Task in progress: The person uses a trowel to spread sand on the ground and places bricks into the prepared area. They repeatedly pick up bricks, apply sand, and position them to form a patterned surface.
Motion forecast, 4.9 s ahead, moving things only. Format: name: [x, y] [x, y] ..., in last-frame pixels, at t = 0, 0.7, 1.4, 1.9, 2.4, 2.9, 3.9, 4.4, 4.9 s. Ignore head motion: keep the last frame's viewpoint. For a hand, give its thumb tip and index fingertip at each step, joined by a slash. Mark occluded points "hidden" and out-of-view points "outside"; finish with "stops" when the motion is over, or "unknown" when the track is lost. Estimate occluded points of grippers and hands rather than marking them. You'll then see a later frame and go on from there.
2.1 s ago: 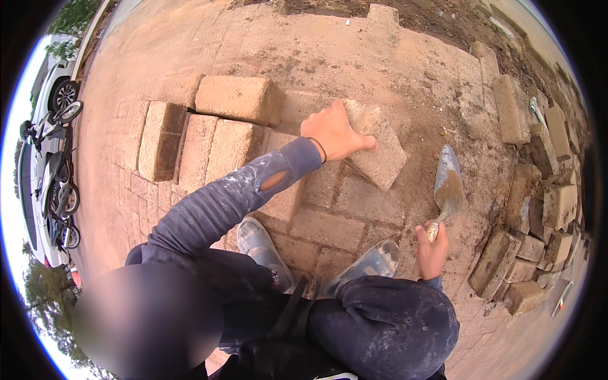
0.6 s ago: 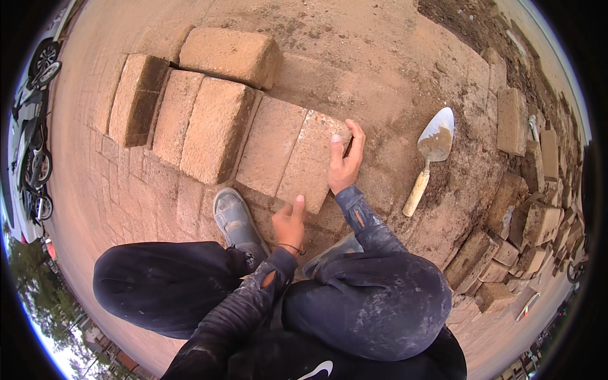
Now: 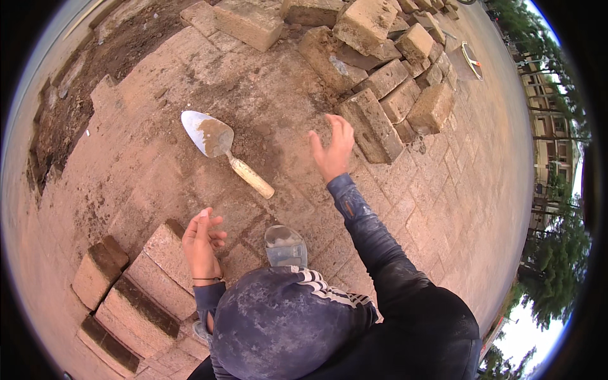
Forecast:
pointed steel trowel with pale handle: [219, 144] [219, 144] [219, 144] [219, 142] [256, 150] [227, 166] [214, 161] [224, 133] [234, 153]
dirt-crusted brown paving brick: [371, 126] [356, 141] [201, 182] [152, 190] [159, 174] [190, 157] [184, 164] [186, 163] [198, 172]
left hand: [204, 211]/[210, 209] [311, 219]/[301, 215] [198, 216]/[187, 218] [160, 199]/[111, 171] [165, 192]/[124, 149] [191, 180]/[161, 132] [190, 196]/[149, 159] [196, 194]/[155, 154] [212, 218]/[194, 176]
right hand: [312, 133]/[330, 115] [360, 149]/[371, 137] [226, 188]/[217, 186] [234, 184]/[237, 158] [256, 198]/[260, 187] [251, 216]/[255, 193] [244, 205]/[244, 183] [250, 188]/[252, 165] [275, 193]/[273, 173]

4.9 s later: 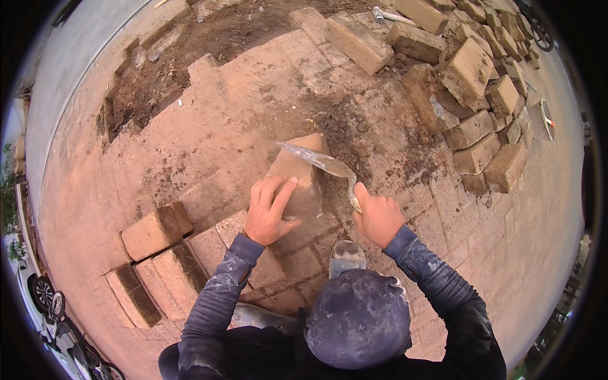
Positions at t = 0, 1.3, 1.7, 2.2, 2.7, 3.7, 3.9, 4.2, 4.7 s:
pointed steel trowel with pale handle: [333, 167] [332, 158] [332, 174] [346, 151] [387, 149] [342, 165] [354, 145] [404, 130] [317, 164]
dirt-crusted brown paving brick: [299, 176] [303, 175] [302, 175] [307, 170] [332, 141] [338, 123] [338, 122] [334, 130] [312, 146]
left hand: [296, 219]/[296, 178] [285, 215]/[304, 189] [281, 216]/[298, 188] [286, 203]/[281, 167] [340, 168]/[308, 111] [347, 146]/[307, 115] [342, 144]/[303, 114] [340, 141]/[310, 96] [276, 151]/[249, 144]
right hand: [359, 212]/[363, 195] [361, 201]/[363, 184] [365, 208]/[367, 190] [366, 202]/[371, 182] [381, 197]/[385, 191] [359, 200]/[368, 181] [364, 200]/[374, 181] [392, 161]/[391, 159] [316, 198]/[326, 195]

